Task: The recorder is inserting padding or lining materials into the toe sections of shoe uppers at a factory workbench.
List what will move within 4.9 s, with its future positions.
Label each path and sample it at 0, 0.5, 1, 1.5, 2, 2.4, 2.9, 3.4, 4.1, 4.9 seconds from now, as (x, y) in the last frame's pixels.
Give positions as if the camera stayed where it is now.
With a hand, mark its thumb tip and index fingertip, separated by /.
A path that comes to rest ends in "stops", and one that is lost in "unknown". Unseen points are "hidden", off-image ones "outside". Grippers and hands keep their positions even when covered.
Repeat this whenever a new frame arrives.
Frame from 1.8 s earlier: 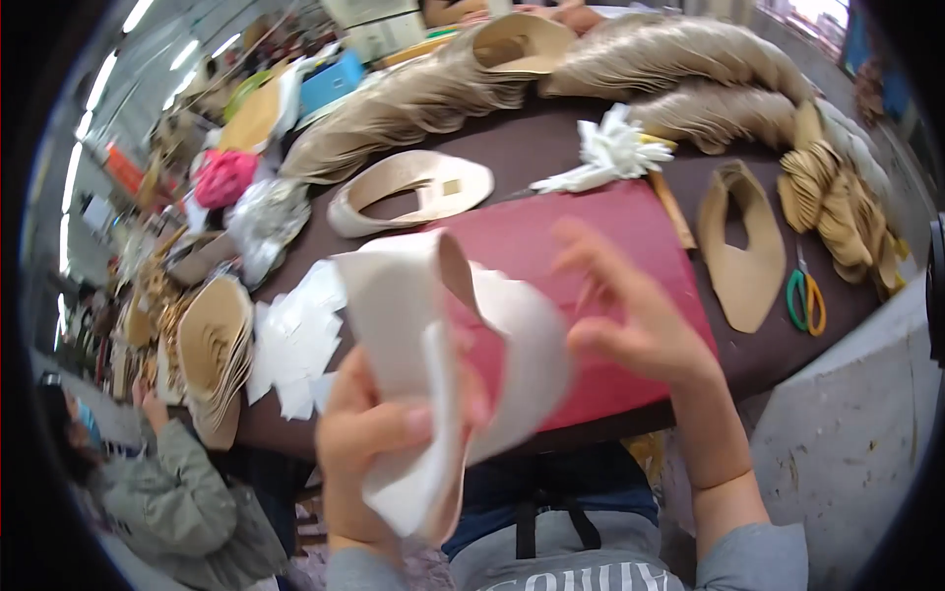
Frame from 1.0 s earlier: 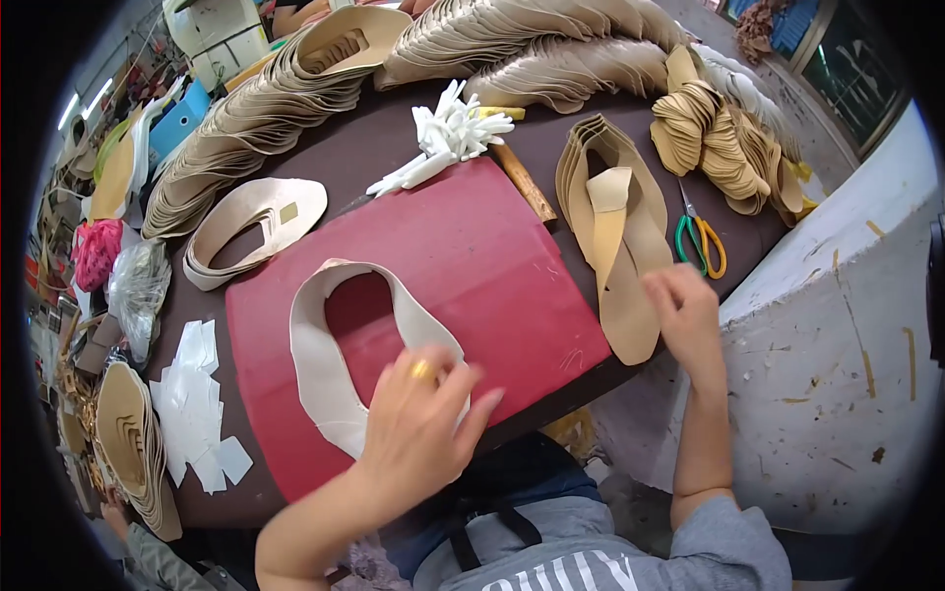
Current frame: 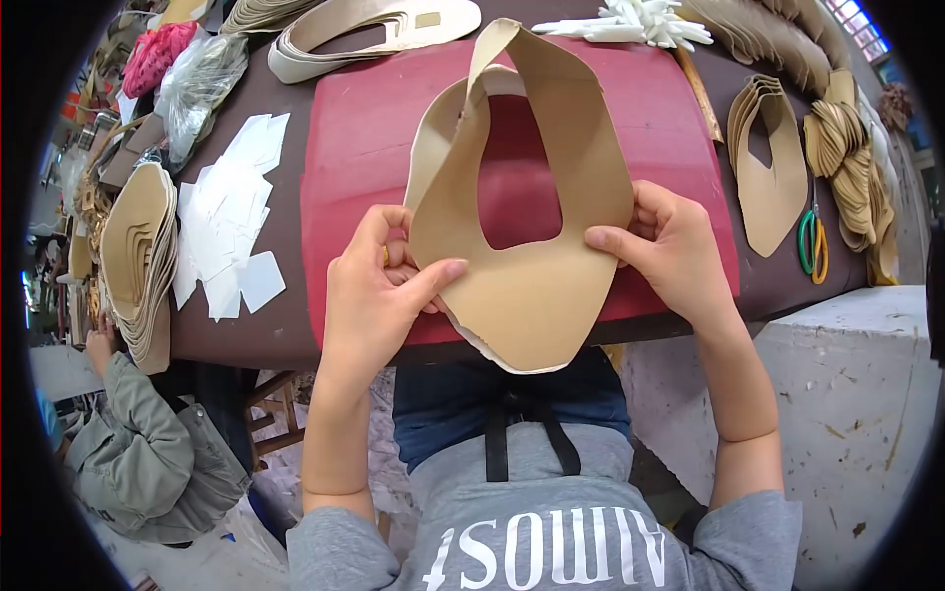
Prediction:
cream satin shoe upper: (431, 148) (437, 155) (453, 192) (450, 200) (464, 172) (482, 93) (484, 146) (514, 142) (655, 120) (671, 110)
tan shoe lining: (520, 236) (520, 225) (507, 229) (487, 235) (474, 236) (476, 193) (533, 114) (562, 87) (622, 112) (682, 146)
left hand: (457, 267)/(423, 228) (452, 259)/(427, 229) (567, 342)/(580, 282) (578, 273)/(573, 216) (570, 246)/(571, 195) (585, 222)/(577, 185) (602, 186)/(586, 160) (619, 160)/(622, 140) (604, 163)/(600, 149) (634, 158)/(635, 142)
right hand: (599, 241)/(596, 207) (592, 229)/(593, 201) (598, 186)/(587, 161) (593, 155)/(574, 137) (608, 154)/(603, 140) (618, 156)/(619, 145) (647, 121)/(639, 111) (646, 119)/(638, 107) (647, 139)/(669, 140) (689, 140)/(702, 140)

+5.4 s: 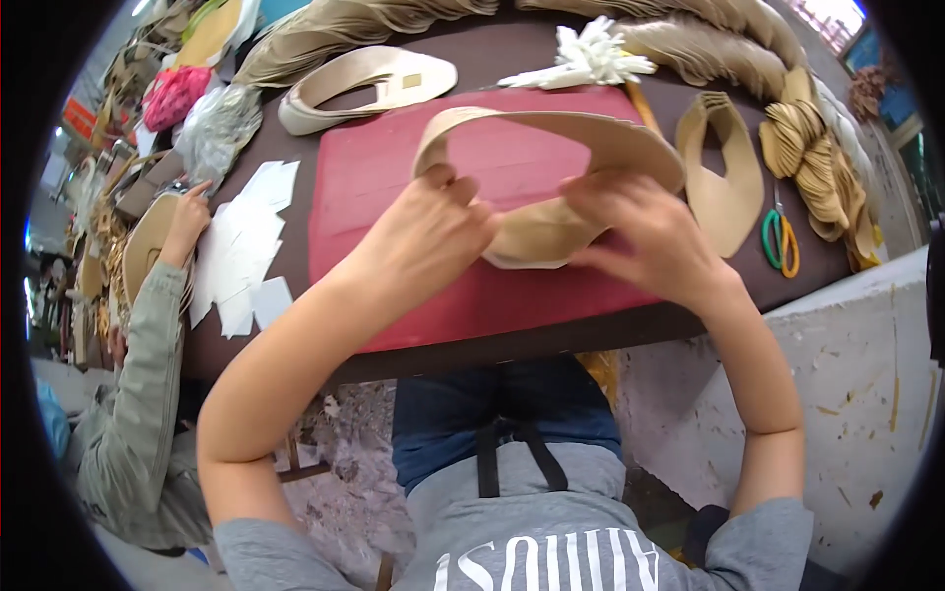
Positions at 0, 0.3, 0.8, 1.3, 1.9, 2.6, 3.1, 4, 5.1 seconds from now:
cream satin shoe upper: (532, 148) (359, 242) (380, 213) (385, 215) (422, 257) (420, 158) (437, 152) (395, 172) (421, 137)
tan shoe lining: (554, 199) (427, 270) (452, 246) (451, 252) (459, 286) (454, 227) (462, 227) (456, 232) (419, 112)
left hand: (465, 227)/(474, 214) (368, 323)/(360, 304) (420, 297)/(417, 257) (404, 301)/(412, 263) (364, 334)/(378, 299) (386, 286)/(403, 265) (414, 295)/(433, 263) (408, 302)/(434, 272) (386, 290)/(398, 273)
right hand: (591, 248)/(578, 194) (496, 311)/(459, 267) (503, 252)/(481, 239) (491, 277)/(471, 257) (502, 349)/(478, 286) (510, 285)/(497, 224) (523, 289)/(508, 246) (515, 333)/(487, 268) (458, 292)/(431, 259)

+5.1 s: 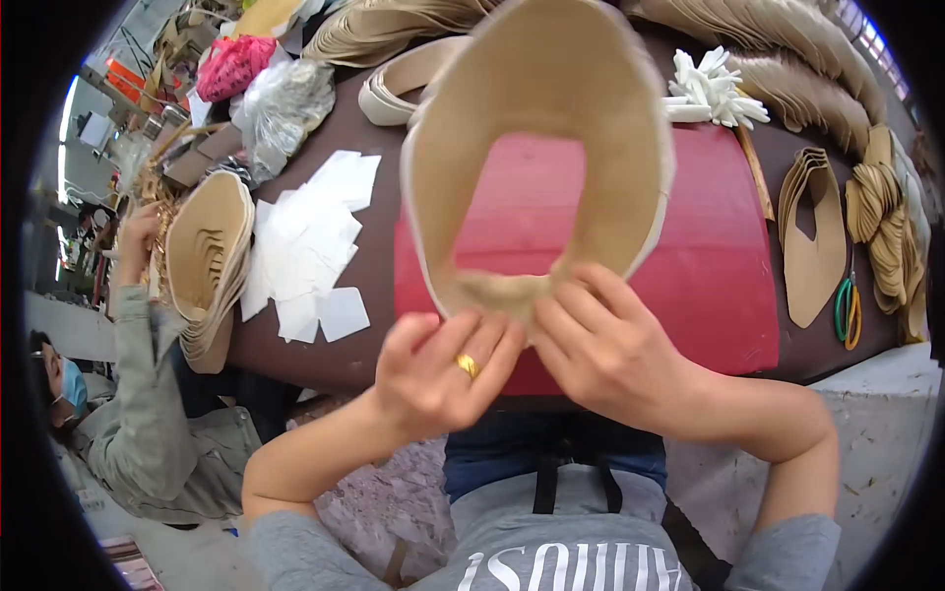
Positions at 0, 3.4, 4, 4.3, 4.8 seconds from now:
cream satin shoe upper: (534, 163) (460, 212) (279, 233) (191, 196) (211, 251)
tan shoe lining: (534, 133) (496, 382) (385, 383) (147, 189) (212, 241)
left hand: (482, 330)/(498, 314) (322, 434)/(344, 425) (229, 444)/(282, 463) (160, 356)/(177, 350) (241, 286)/(222, 276)
right hand: (557, 338)/(536, 304) (466, 483)/(440, 489) (570, 407)/(559, 413) (615, 389)/(611, 376) (566, 323)/(550, 300)

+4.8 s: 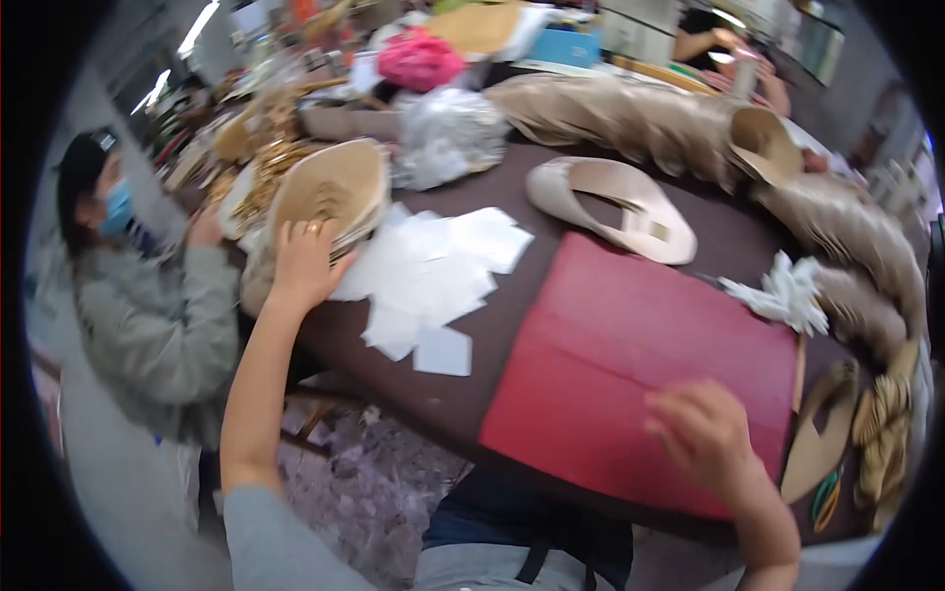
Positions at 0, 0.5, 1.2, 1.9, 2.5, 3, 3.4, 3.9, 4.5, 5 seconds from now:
cream satin shoe upper: (325, 199) (318, 217) (318, 217) (318, 217) hidden hidden hidden hidden hidden hidden
cream satin shoe upper: (613, 207) (610, 194) (597, 370) (597, 370) (654, 371) (651, 356) (645, 349) (662, 367) (627, 386) (588, 377)
white reinforcement sheet: (443, 349) (443, 349) (443, 349) (446, 432) (775, 457) (715, 435) (720, 421) (706, 472) (635, 420) (591, 418)
left hand: (355, 252)/(341, 232) (586, 252)/(605, 235) (391, 341)/(400, 321) (376, 349)/(391, 332) (633, 475)/(660, 404) (639, 517)/(690, 457) (678, 507)/(701, 448) (696, 498)/(693, 476) (659, 475)/(660, 449) (601, 441)/(602, 413)
right hand: (655, 422)/(655, 402) (634, 229)/(632, 221) (507, 322)/(500, 309) (483, 476)/(457, 456) (778, 501)/(803, 464) (732, 491)/(779, 479) (737, 480)/(779, 466) (750, 509)/(779, 484) (724, 459)/(717, 439) (674, 454)/(662, 439)

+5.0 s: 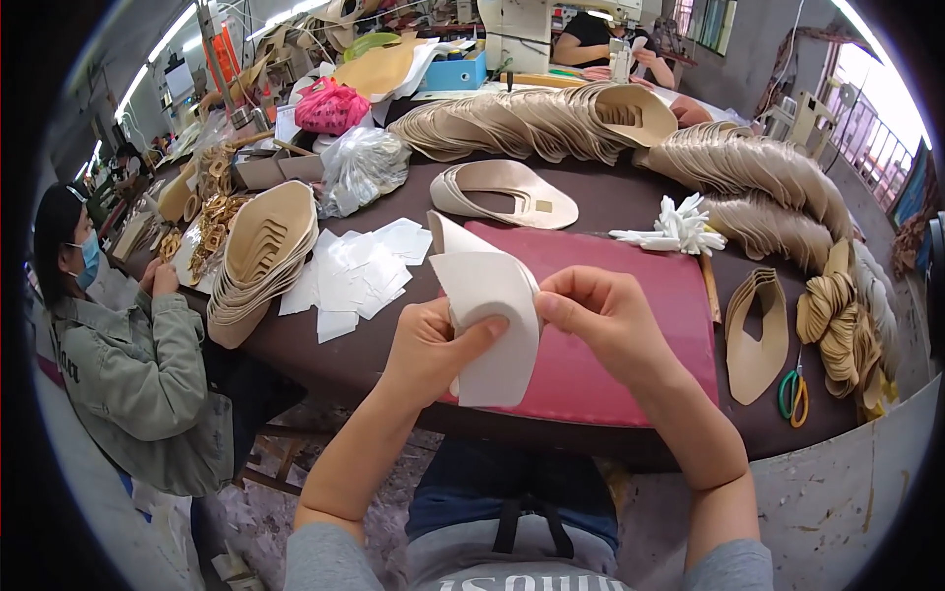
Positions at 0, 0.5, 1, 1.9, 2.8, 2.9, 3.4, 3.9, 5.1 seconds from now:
cream satin shoe upper: (484, 295) (469, 298) (491, 291) (494, 346) (463, 389) (467, 392) (462, 401) (455, 353) (560, 351)
white reinforcement sheet: (495, 325) (470, 321) (484, 301) (479, 346) hidden hidden hidden hidden hidden
left hand: (494, 322)/(494, 308) (482, 302)/(494, 266) (439, 300)/(439, 266) (463, 330)/(482, 307) (524, 331)/(537, 316) (528, 329)/(540, 311) (521, 314)/(536, 297) (497, 276)/(511, 269) (555, 364)/(578, 336)
right hand: (540, 302)/(533, 301) (514, 334)/(512, 328) (560, 283)/(559, 270) (529, 348)/(522, 344) (592, 335)/(583, 329) (588, 334)/(579, 331) (585, 302)/(575, 310) (664, 257)/(617, 266) (664, 225)/(664, 224)

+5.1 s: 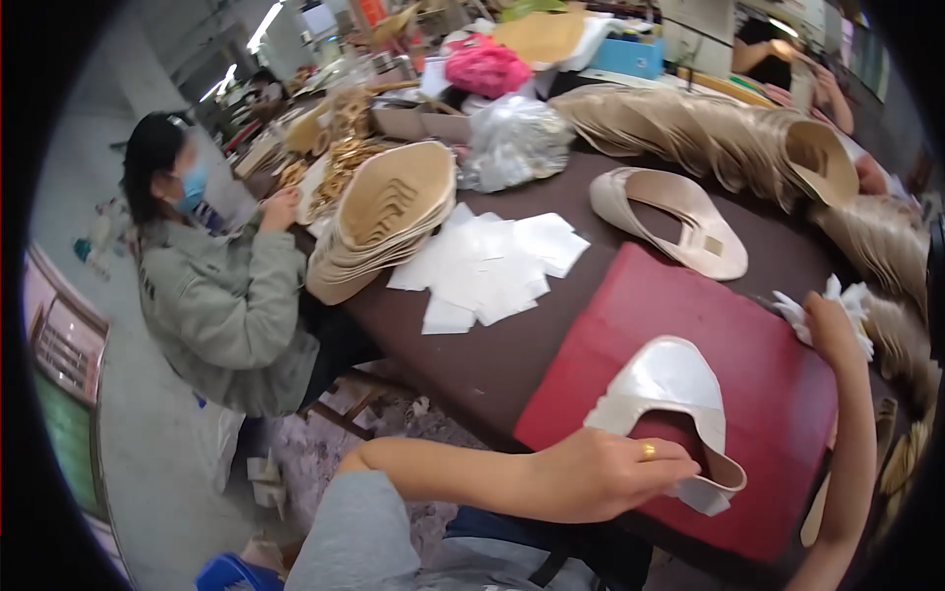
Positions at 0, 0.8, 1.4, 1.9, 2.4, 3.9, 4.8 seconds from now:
cream satin shoe upper: (664, 414) (667, 457) (667, 457) (667, 457) (667, 457) (663, 405) (651, 394)
white foam padding strip: hidden (819, 325) (888, 336) (630, 513) (757, 411) (716, 445) (704, 437)
left hand: (657, 472)/(694, 455) (797, 321)/(802, 313) (810, 302)/(814, 285) (798, 210)/(806, 220) (713, 417)/(747, 367) (692, 454)/(720, 431) (650, 456)/(672, 427)
right hand: (814, 319)/(814, 318) (817, 328)/(817, 318) (893, 337)/(890, 325) (636, 509)/(638, 499) (755, 410)/(760, 395) (732, 455)/(752, 443) (717, 452)/(731, 443)

